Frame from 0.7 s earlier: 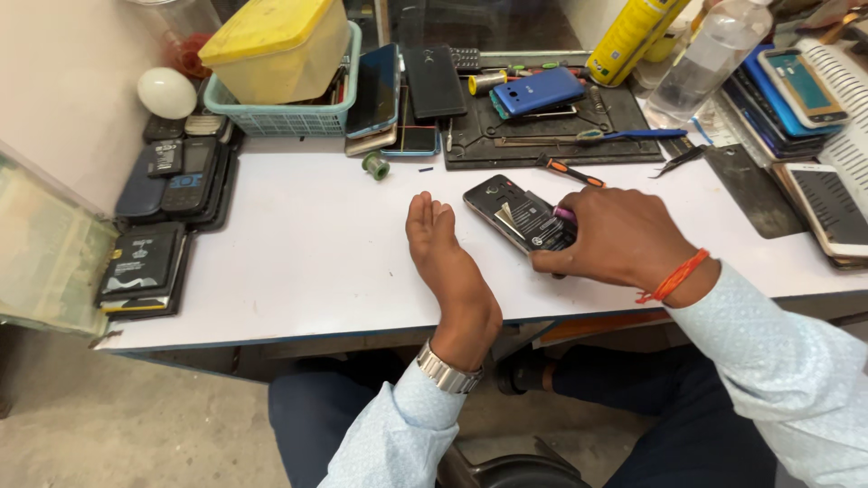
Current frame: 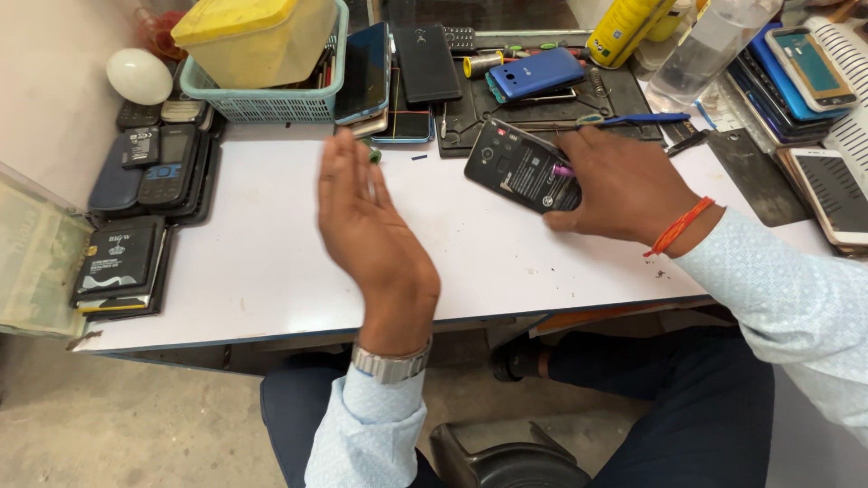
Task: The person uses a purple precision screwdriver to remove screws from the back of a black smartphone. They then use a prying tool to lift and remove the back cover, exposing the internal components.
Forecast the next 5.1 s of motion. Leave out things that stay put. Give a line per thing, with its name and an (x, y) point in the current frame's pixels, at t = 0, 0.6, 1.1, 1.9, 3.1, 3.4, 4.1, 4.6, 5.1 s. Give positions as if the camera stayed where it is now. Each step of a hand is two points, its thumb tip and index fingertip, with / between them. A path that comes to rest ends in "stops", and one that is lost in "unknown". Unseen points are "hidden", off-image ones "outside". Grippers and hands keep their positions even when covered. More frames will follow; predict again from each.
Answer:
black smartphone with exposed battery: (526, 169) (518, 204) (527, 190) (544, 159) (535, 101) (568, 86) (564, 97) (562, 97) (507, 135)
purple precision screwdriver: (564, 172) (563, 234) (564, 232) (605, 185) (618, 117) (642, 118) (639, 124) (637, 123) (583, 140)
left hand: (338, 166)/(332, 137) (428, 186)/(439, 163) (410, 178)/(425, 163) (411, 178)/(425, 164) (468, 223)/(458, 214) (484, 127)/(474, 130) (485, 149)/(477, 149) (476, 145)/(469, 149) (433, 69)/(531, 68)
right hand: (551, 221)/(564, 141) (556, 228)/(545, 198) (568, 200)/(542, 186) (577, 165)/(575, 149) (558, 118)/(555, 105) (590, 95)/(586, 94) (588, 106)/(585, 105) (585, 109)/(581, 109) (535, 150)/(528, 153)

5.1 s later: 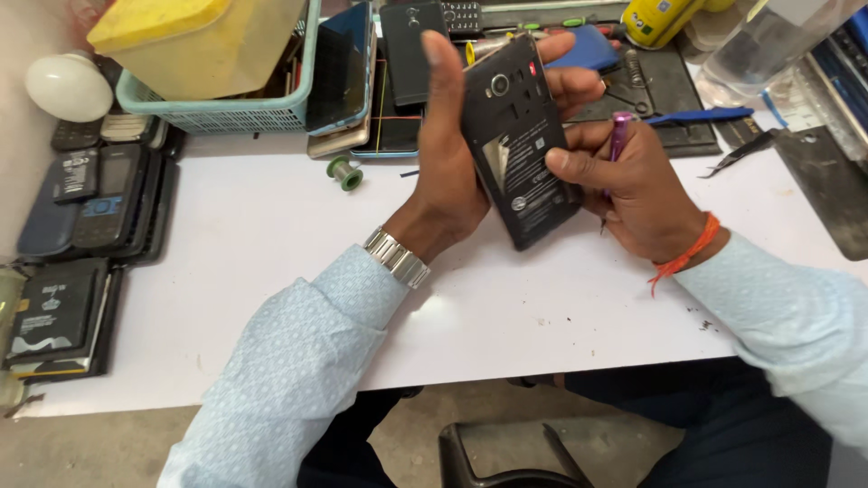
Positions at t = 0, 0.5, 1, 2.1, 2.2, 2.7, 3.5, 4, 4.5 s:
black smartphone with exposed battery: (521, 142) (511, 173) (525, 191) (529, 207) (528, 206) (528, 203) (529, 213) (527, 220) (532, 222)
purple precision screwdriver: (617, 146) (689, 134) (704, 204) (726, 208) (724, 215) (667, 203) (705, 181) (701, 197) (688, 197)
left hand: (425, 65)/(554, 56) (389, 86)/(530, 82) (409, 93)/(544, 106) (444, 96)/(592, 152) (445, 93)/(590, 153) (444, 90)/(585, 143) (448, 88)/(588, 138) (459, 94)/(597, 152) (467, 94)/(603, 160)
right hand: (556, 159)/(548, 160) (646, 102)/(620, 145) (665, 170)/(624, 189) (661, 195)/(686, 149) (674, 188)/(698, 165) (629, 187)/(658, 159) (634, 184)/(676, 152) (630, 203)/(675, 159) (626, 203)/(660, 158)

